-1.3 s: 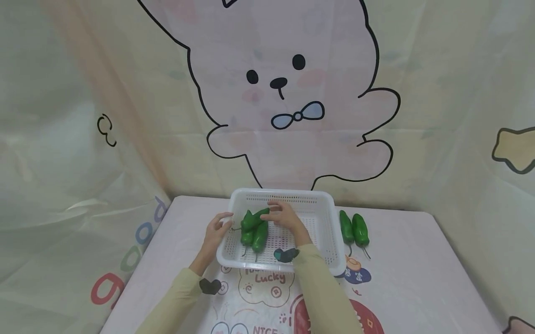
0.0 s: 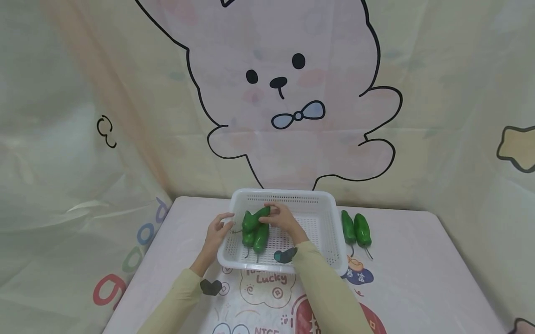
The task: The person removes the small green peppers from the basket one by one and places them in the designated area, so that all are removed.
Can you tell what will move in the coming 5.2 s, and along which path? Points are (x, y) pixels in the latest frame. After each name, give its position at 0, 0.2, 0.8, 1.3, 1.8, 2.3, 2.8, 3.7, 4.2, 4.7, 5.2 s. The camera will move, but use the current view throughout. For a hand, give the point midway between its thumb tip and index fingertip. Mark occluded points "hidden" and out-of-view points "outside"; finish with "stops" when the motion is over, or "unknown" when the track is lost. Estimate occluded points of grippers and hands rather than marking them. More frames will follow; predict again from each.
green pepper: (257, 219) (257, 217) (258, 216) (258, 215) (259, 211) (260, 208) (262, 207) (279, 205) (293, 206) (310, 207) (323, 208)
right hand: (265, 213) (266, 210) (268, 208) (269, 204) (269, 199) (269, 192) (270, 190) (285, 188) (297, 189) (315, 189) (330, 190)

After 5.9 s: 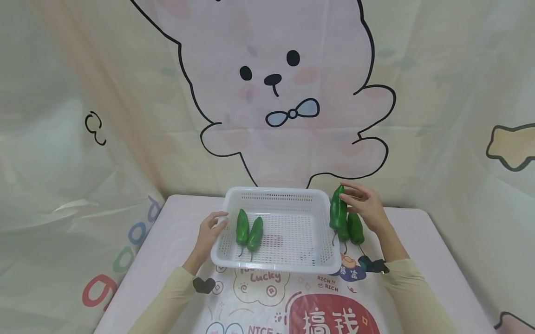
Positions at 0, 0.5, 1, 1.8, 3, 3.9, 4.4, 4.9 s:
green pepper: (338, 209) (352, 213) (366, 221) (373, 225) (371, 230) stops
right hand: (346, 191) (359, 196) (372, 203) (378, 209) (374, 214) (383, 214) (372, 213) (354, 211)

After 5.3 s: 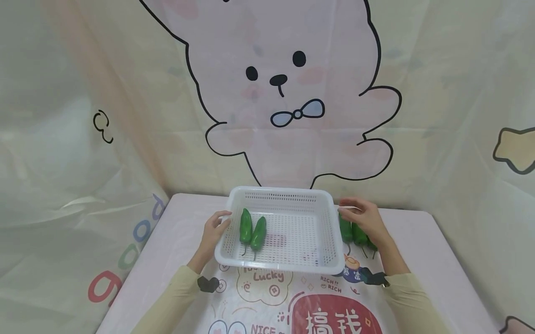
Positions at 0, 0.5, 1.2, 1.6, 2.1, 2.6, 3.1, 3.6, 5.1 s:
right hand: (345, 207) (331, 203) (323, 192) (309, 192) (293, 194) (282, 198) (271, 206) (268, 214) (260, 225)

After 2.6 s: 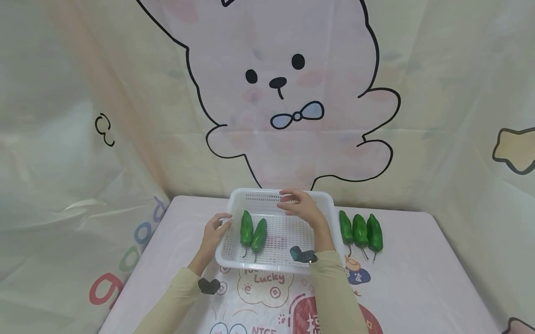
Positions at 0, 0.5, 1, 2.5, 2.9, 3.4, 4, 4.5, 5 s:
right hand: (282, 200) (271, 208) (269, 216) (261, 226) (261, 225) (260, 227) (262, 227) (263, 224) (262, 221)

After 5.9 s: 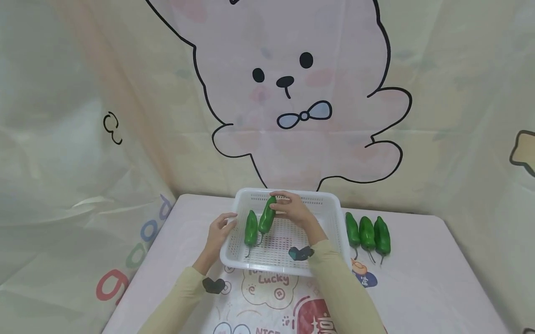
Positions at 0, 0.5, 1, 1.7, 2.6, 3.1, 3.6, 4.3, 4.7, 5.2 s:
green pepper: (267, 215) (273, 209) (284, 208) (304, 209) (334, 215) (354, 221) (371, 222) (386, 230) (393, 234) (402, 236)
right hand: (274, 201) (280, 193) (290, 192) (310, 192) (340, 198) (362, 203) (379, 205) (391, 214) (396, 217) (406, 221)

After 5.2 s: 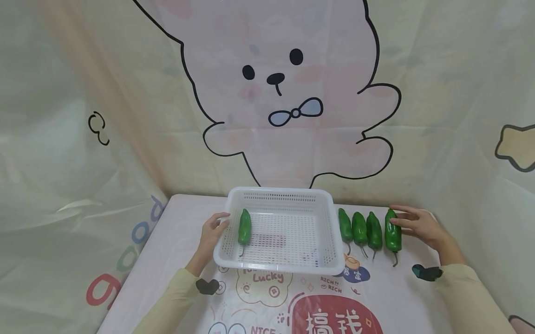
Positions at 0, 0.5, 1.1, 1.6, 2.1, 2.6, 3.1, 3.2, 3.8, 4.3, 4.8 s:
right hand: (397, 216) (395, 219) (391, 219) (394, 221) (389, 220) (371, 213) (351, 207) (348, 205) (319, 198) (300, 200) (287, 200)

